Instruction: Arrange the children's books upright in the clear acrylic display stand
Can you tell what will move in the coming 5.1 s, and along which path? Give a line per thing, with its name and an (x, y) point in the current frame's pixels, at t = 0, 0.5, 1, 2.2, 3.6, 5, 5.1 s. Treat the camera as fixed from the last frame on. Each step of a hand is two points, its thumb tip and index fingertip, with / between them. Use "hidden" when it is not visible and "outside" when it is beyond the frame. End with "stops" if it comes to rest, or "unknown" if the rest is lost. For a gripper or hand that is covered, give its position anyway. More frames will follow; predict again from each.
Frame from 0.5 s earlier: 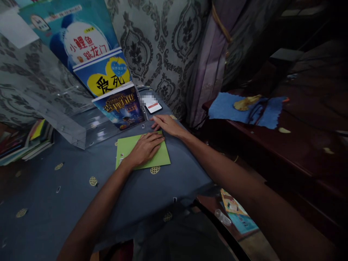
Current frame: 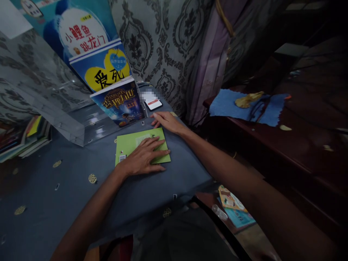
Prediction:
green-backed book with girl on cover: (142, 148) (142, 148) (142, 148) (141, 148) (138, 146) (133, 157) (133, 157)
left hand: (164, 170)/(170, 153) (163, 164)/(170, 157) (163, 165)/(170, 157) (163, 165)/(164, 158) (162, 147)/(158, 149) (143, 148)/(140, 143) (148, 148)/(141, 141)
right hand: (151, 113)/(149, 120) (153, 116)/(150, 122) (162, 139)/(155, 134) (170, 168)/(159, 163) (174, 136)/(170, 133) (148, 194)/(138, 192) (151, 166)/(143, 169)

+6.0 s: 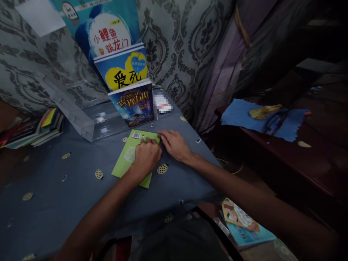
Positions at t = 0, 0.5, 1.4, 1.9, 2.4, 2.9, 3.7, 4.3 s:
green-backed book with girl on cover: (138, 157) (139, 158) (160, 157) (162, 155) (162, 156) (161, 155) (153, 144) (128, 133)
left hand: (157, 145)/(153, 144) (135, 145)/(138, 138) (157, 171)/(157, 166) (157, 171)/(158, 166) (161, 177)/(159, 164) (162, 172)/(160, 159) (131, 140)/(131, 153) (112, 132)/(121, 132)
right hand: (161, 135)/(155, 134) (160, 140)/(157, 139) (149, 141)/(143, 136) (164, 169)/(161, 152) (168, 180)/(166, 158) (172, 186)/(165, 165) (173, 149)/(172, 145) (150, 138)/(149, 138)

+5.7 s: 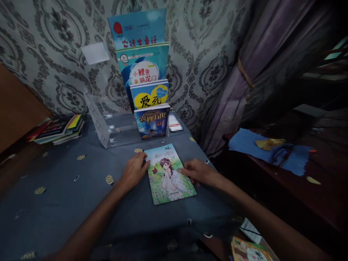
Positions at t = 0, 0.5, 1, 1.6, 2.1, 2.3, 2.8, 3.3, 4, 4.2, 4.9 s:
green-backed book with girl on cover: (169, 173) (169, 173) (168, 173) (168, 173) (168, 173) (168, 173) (168, 173) (168, 173) (168, 173) (169, 174) (162, 156)
left hand: (148, 161)/(147, 160) (147, 164)/(150, 156) (150, 163)/(151, 157) (175, 174)/(183, 168) (181, 194)/(193, 193) (169, 178)/(176, 171) (158, 170)/(163, 161) (159, 171)/(164, 161) (155, 167)/(150, 155) (154, 165)/(150, 151) (146, 141)/(145, 139)
right hand: (175, 170)/(187, 176) (144, 165)/(142, 152) (173, 149)/(166, 144) (173, 146)/(167, 143) (173, 148)/(166, 144) (172, 149)/(166, 144) (136, 209)/(135, 178) (171, 187)/(166, 169) (165, 153)/(164, 145) (165, 153)/(164, 145) (171, 145)/(166, 145)

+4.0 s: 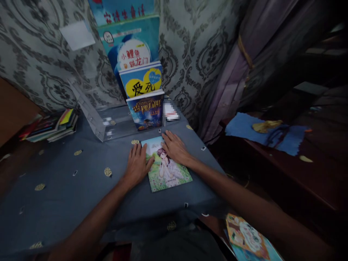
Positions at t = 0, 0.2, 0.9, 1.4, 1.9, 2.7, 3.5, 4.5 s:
green-backed book with girl on cover: (165, 162) (166, 162) (157, 145) (157, 136) (156, 145) (153, 125) (146, 110) (147, 109)
left hand: (153, 157)/(147, 145) (151, 154)/(147, 142) (140, 131)/(140, 129) (142, 146)/(143, 142) (139, 145)/(141, 139) (134, 131)/(136, 123) (133, 118)/(132, 115) (134, 119)/(134, 118)
right hand: (162, 143)/(161, 134) (163, 143)/(161, 134) (167, 134)/(162, 134) (172, 136)/(170, 138) (170, 147)/(165, 136) (167, 127)/(161, 118) (161, 115)/(159, 110) (162, 114)/(159, 109)

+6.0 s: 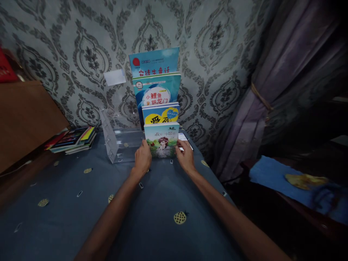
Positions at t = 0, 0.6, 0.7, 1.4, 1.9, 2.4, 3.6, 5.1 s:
left hand: (146, 147)/(147, 145) (147, 147)/(147, 145) (147, 146)/(147, 145) (145, 149)/(148, 146) (145, 149)/(148, 146) (145, 150)/(148, 146) (147, 149)/(148, 146) (77, 148)/(70, 139)
right hand: (176, 146)/(172, 140) (176, 147)/(172, 139) (176, 147)/(172, 140) (176, 145)/(174, 139) (178, 144)/(173, 138) (177, 144)/(173, 137) (178, 144)/(174, 139) (164, 166)/(161, 168)

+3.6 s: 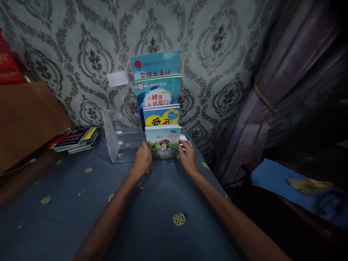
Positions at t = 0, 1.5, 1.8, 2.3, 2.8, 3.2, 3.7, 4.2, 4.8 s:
black book with colorful pictures: (77, 136) (72, 136) (75, 136) (70, 138) (88, 172) (90, 176) (105, 194) (139, 200) (166, 197)
left hand: (147, 149)/(149, 147) (79, 147)/(73, 139) (74, 146)/(76, 143) (70, 153)/(75, 150) (86, 159)/(85, 154) (89, 163)/(89, 161) (95, 179)/(92, 180) (122, 188)/(120, 177) (143, 184)/(144, 176)
right hand: (179, 146)/(175, 140) (165, 167)/(161, 168) (164, 166)/(161, 168) (165, 167)/(161, 167) (164, 167)/(161, 168) (165, 167)/(161, 168) (166, 168)/(161, 167) (166, 167)/(162, 166) (161, 174)/(159, 176)

